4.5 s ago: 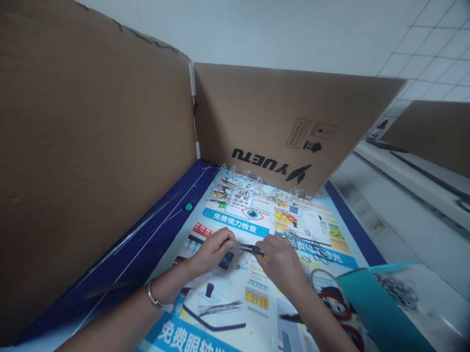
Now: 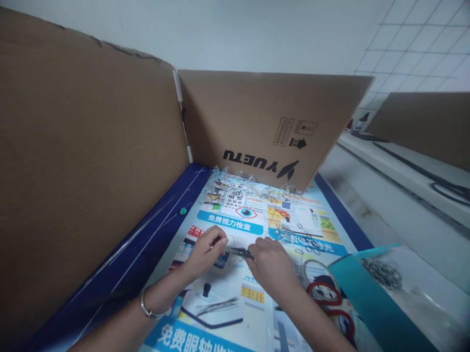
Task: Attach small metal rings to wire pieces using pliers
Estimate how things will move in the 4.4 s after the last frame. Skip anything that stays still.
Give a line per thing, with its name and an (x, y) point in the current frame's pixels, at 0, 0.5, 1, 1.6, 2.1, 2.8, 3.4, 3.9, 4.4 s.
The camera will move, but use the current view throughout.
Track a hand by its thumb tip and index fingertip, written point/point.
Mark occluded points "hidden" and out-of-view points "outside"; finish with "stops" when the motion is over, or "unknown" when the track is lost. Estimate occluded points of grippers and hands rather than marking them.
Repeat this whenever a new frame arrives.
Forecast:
black pliers with yellow handles: (245, 252) (253, 259) (251, 274) (249, 274) (252, 270) stops
wire piece with clear beads: (226, 252) (232, 254) (224, 277) (229, 278) (231, 271) (233, 273) (234, 278) (234, 281) (231, 289)
left hand: (225, 238)/(224, 247) (228, 243)/(227, 249) (232, 260)/(230, 267) (234, 265)/(232, 273) (232, 264)/(233, 258) (232, 267)/(237, 266) (235, 270)/(237, 275) (236, 272)/(238, 277) (236, 274)/(238, 278)
right hand: (248, 257)/(252, 257) (255, 263)/(261, 264) (258, 275)/(258, 276) (255, 277)/(253, 274) (255, 275)/(255, 277) (254, 273)/(256, 278) (254, 279)/(257, 284) (252, 279)/(257, 287) (259, 273)/(257, 275)

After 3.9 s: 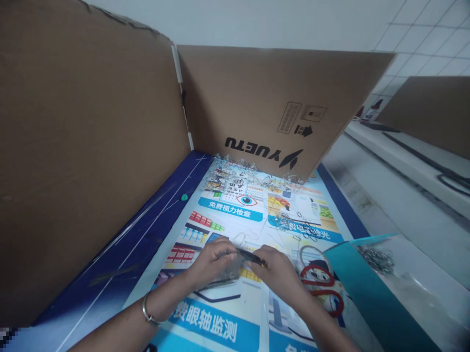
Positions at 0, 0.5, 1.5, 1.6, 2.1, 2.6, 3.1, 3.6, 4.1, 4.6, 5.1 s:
wire piece with clear beads: (234, 263) (231, 270) (231, 275) (231, 275) (229, 276) (228, 273) (227, 271) (227, 260) (229, 259) (233, 254) (233, 255)
left hand: (235, 255)/(237, 259) (235, 256)/(237, 261) (237, 263)/(236, 268) (238, 263)/(236, 267) (237, 262)/(234, 267) (237, 258)/(234, 261) (235, 255)/(234, 260) (230, 248)/(229, 253) (232, 249)/(232, 252) (231, 246)/(237, 245) (232, 248)/(237, 249)
right hand: (250, 262)/(255, 269) (257, 256)/(255, 258) (254, 260)/(251, 259) (254, 261)/(251, 259) (252, 261)/(251, 261) (247, 261)/(250, 263) (247, 261)/(251, 265) (249, 255)/(253, 259) (248, 256)/(255, 265) stops

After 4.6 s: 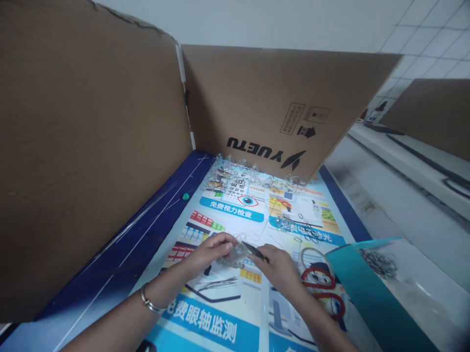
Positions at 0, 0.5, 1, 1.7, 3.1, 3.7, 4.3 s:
wire piece with clear beads: (234, 254) (234, 255) (230, 252) (232, 257) (240, 270) stops
left hand: (232, 246)/(238, 246) (233, 248)/(238, 249) (228, 238)/(229, 238) (231, 240)/(230, 242) (240, 255)/(238, 260) stops
right hand: (252, 255)/(257, 262) (251, 254)/(258, 264) (249, 257)/(253, 263) (243, 258)/(245, 260) (245, 253)/(249, 261) (247, 256)/(248, 259) (246, 257)/(247, 259)

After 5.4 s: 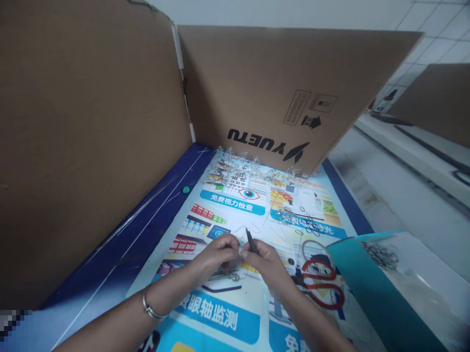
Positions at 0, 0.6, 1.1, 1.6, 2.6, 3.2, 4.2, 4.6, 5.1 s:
black pliers with yellow handles: (252, 243) (254, 242) (250, 253) (249, 253) (249, 253) (251, 249) (269, 234) (269, 233) (263, 228)
wire piece with clear beads: (235, 265) (235, 257) (230, 252) (231, 254) (232, 250) (231, 247) (221, 239) (219, 240) (218, 242)
left hand: (241, 252)/(237, 253) (236, 239)/(237, 249) (232, 236)/(237, 242) (233, 239)/(235, 249) (232, 241)/(234, 248) (228, 235)/(231, 241) (220, 218)/(220, 229) stops
right hand: (244, 251)/(245, 254) (247, 249)/(247, 254) (252, 258)/(249, 258) (254, 259)/(248, 256) (255, 259)/(250, 256) (259, 254)/(258, 256) (282, 239)/(279, 241) (282, 237)/(278, 239) (276, 233)/(273, 236)

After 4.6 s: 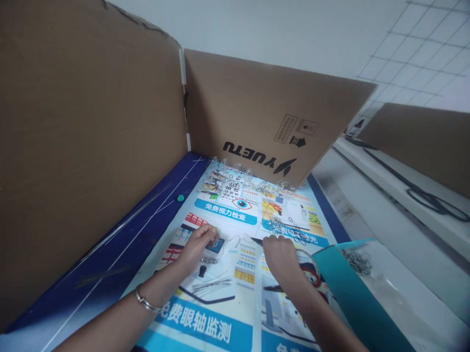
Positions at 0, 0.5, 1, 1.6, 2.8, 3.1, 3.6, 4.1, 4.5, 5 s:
black pliers with yellow handles: (261, 242) (256, 237) (239, 240) (242, 242) (239, 249) (239, 251) (243, 247) (244, 248) (245, 247) (242, 249)
wire piece with clear beads: (215, 249) (214, 251) (216, 252) (216, 251) (221, 249) (222, 250) (223, 253) (226, 256) (224, 252) (222, 254)
left hand: (217, 229)/(217, 239) (218, 229)/(217, 239) (222, 233)/(220, 242) (217, 228)/(218, 239) (221, 232)/(220, 242) (221, 233)/(221, 242) (224, 239)/(227, 241) (227, 246)/(230, 249) (225, 243)/(225, 248) (226, 243)/(226, 248)
right hand: (273, 247)/(269, 249) (268, 242)/(266, 245) (253, 242)/(250, 244) (240, 247)/(243, 254) (244, 253)/(244, 253) (244, 255)/(246, 256) (248, 252)/(247, 255) stops

